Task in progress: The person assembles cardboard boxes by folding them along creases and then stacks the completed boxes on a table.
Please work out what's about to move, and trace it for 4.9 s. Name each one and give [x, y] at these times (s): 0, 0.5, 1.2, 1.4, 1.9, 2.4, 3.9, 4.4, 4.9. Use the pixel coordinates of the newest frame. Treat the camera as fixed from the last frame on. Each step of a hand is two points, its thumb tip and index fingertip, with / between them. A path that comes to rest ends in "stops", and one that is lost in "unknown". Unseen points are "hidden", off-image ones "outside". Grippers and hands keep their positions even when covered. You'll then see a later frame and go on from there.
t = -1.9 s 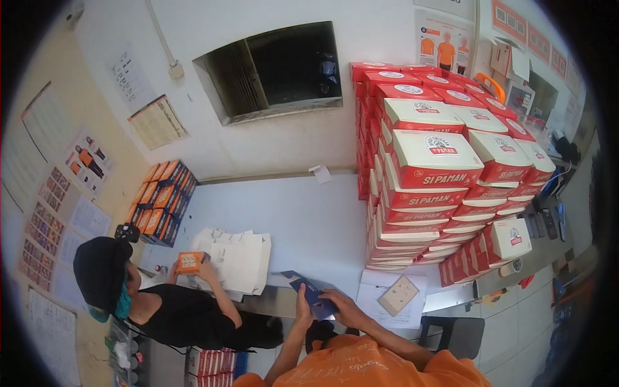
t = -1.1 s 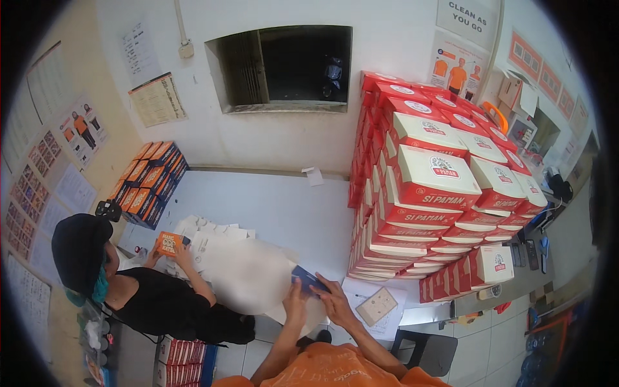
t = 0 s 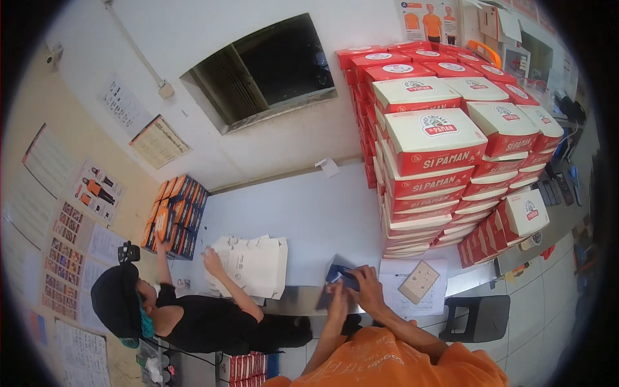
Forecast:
orange and navy Mang Katsu box: [340, 281] [343, 286] [319, 261] [314, 261] [340, 254] [346, 262] [344, 268] [363, 269] [356, 275]
left hand: [337, 282]/[335, 281] [350, 301]/[342, 287] [313, 271]/[312, 266] [329, 270]/[323, 266] [331, 269]/[331, 261] [336, 270]/[338, 269] [323, 289]/[309, 278] [345, 280]/[320, 263] [332, 264]/[330, 261]
right hand: [350, 290]/[352, 271] [364, 282]/[368, 261] [339, 290]/[337, 272] [351, 282]/[349, 270] [358, 278]/[359, 260] [359, 281]/[354, 262] [382, 262]/[373, 253] [391, 259]/[393, 244] [378, 267]/[383, 249]

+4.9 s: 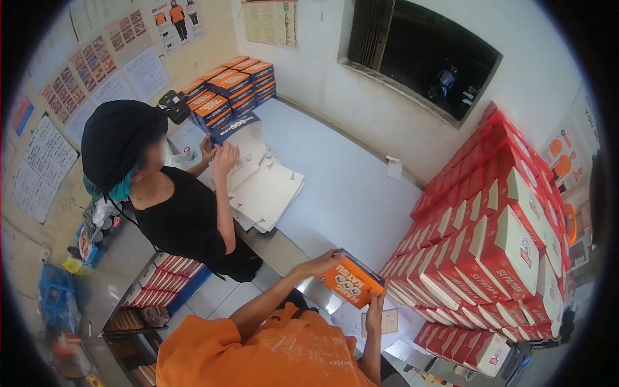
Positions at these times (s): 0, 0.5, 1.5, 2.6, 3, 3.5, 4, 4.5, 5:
orange and navy Mang Katsu box: [352, 280] [344, 263] [291, 89] [204, 90] [196, 90] stops
left hand: [345, 256]/[341, 249] [346, 242]/[334, 223] [273, 95]/[278, 98] [199, 87]/[195, 87] [301, 94]/[299, 91] [283, 222]/[274, 192] [270, 194]/[261, 188] [276, 191]/[273, 196] [264, 210]/[261, 203]
right hand: [374, 290]/[388, 279] [370, 261]/[375, 254] [352, 167]/[350, 168] [350, 234]/[345, 241] [344, 255]/[344, 254] [342, 308]/[340, 307] [360, 305]/[358, 303] [352, 303]/[351, 300] [357, 300]/[356, 296]

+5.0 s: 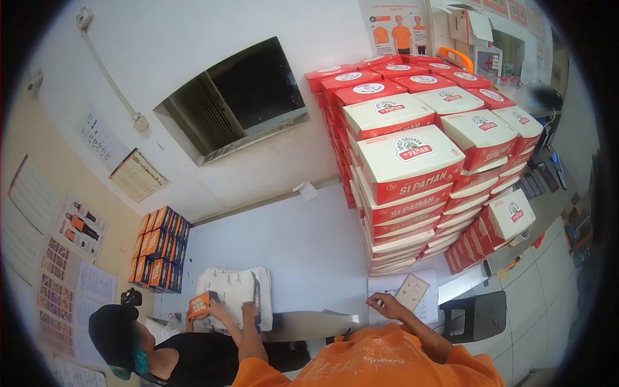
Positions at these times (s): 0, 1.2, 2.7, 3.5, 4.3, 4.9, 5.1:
orange and navy Mang Katsu box: [242, 294] [240, 262] [324, 295] [321, 272] [327, 305] [313, 291] [315, 296]
left hand: [261, 308]/[255, 305] [234, 263]/[234, 266] [321, 295]/[334, 290] [342, 274]/[347, 276] [348, 309]/[340, 301] [309, 301]/[313, 298] [320, 291]/[317, 289]
right hand: [369, 304]/[367, 302] [379, 306]/[377, 305] [361, 306]/[343, 298] [360, 286]/[358, 272] [352, 295]/[349, 282] [335, 312]/[327, 289] [346, 285]/[343, 276]

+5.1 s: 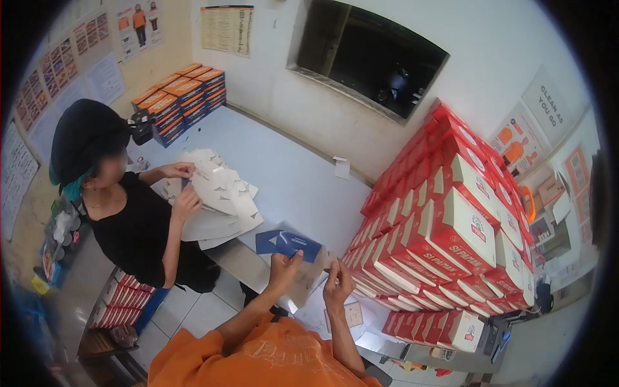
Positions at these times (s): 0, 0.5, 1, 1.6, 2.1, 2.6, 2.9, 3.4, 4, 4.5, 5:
orange and navy Mang Katsu box: [292, 253] [314, 254] [324, 250] [310, 248] [303, 249] [309, 257] [305, 267] [308, 276] [302, 255] [308, 258] [311, 276]
left hand: [301, 254]/[299, 250] [324, 262]/[324, 255] [308, 257]/[303, 257] [251, 232]/[282, 222] [282, 254]/[268, 235] [271, 249]/[255, 230] [294, 276]/[281, 244] [285, 260]/[284, 249] [293, 246]/[284, 229] [289, 240]/[283, 226] [298, 267]/[294, 246]
right hand: [326, 269]/[332, 259] [325, 272]/[337, 263] [325, 275]/[337, 257] [317, 272]/[335, 261] [313, 273]/[336, 257] [348, 269]/[355, 255] [338, 275]/[346, 263] [339, 286]/[343, 273] [329, 261]/[337, 252] [338, 269]/[349, 258] [336, 284]/[346, 276]

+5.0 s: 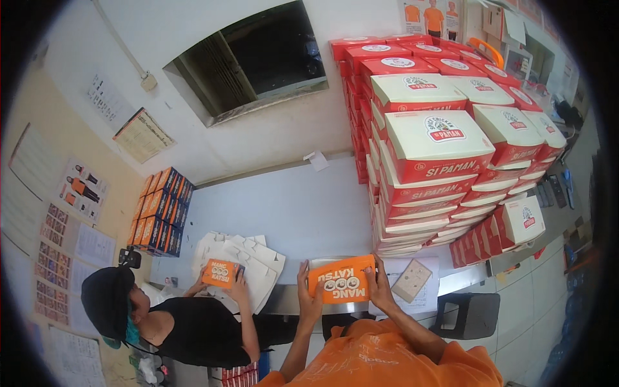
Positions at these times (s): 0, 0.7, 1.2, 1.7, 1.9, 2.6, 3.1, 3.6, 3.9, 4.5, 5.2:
orange and navy Mang Katsu box: [341, 279] [334, 283] [341, 277] [341, 290] [340, 282] [326, 272] [325, 260] [334, 183] [263, 171] [156, 207] [134, 220]
left hand: [324, 280]/[309, 266] [307, 280]/[303, 273] [327, 284]/[300, 268] [317, 281]/[311, 276] [320, 283]/[306, 277] [305, 266]/[300, 264] [313, 226]/[312, 217] [276, 196]/[272, 195] [239, 184]/[244, 183] [158, 215]/[164, 219] [134, 217]/[132, 223]
right hand: [368, 270]/[374, 254] [358, 269]/[362, 253] [369, 266]/[370, 252] [362, 279]/[366, 263] [361, 276]/[364, 257] [348, 259]/[350, 255] [342, 242]/[347, 243] [325, 196]/[324, 202] [271, 192]/[270, 193] [300, 238]/[303, 235] [313, 237]/[315, 238]

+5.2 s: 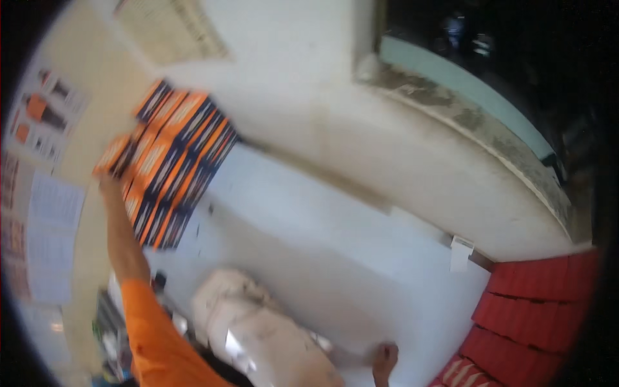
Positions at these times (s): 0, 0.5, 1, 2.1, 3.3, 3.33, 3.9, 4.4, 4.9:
orange and navy Mang Katsu box: [116, 157] [96, 167] [116, 145] stops
orange and navy Mang Katsu box: hidden hidden [280, 335] [278, 330] outside outside outside outside outside
left hand: [114, 159]/[112, 163] [93, 171]/[78, 180] [118, 127]/[105, 127] [316, 376]/[306, 352] outside outside outside outside outside
right hand: [382, 346]/[383, 347] [385, 344]/[384, 344] [376, 357]/[376, 348] outside outside outside outside outside outside

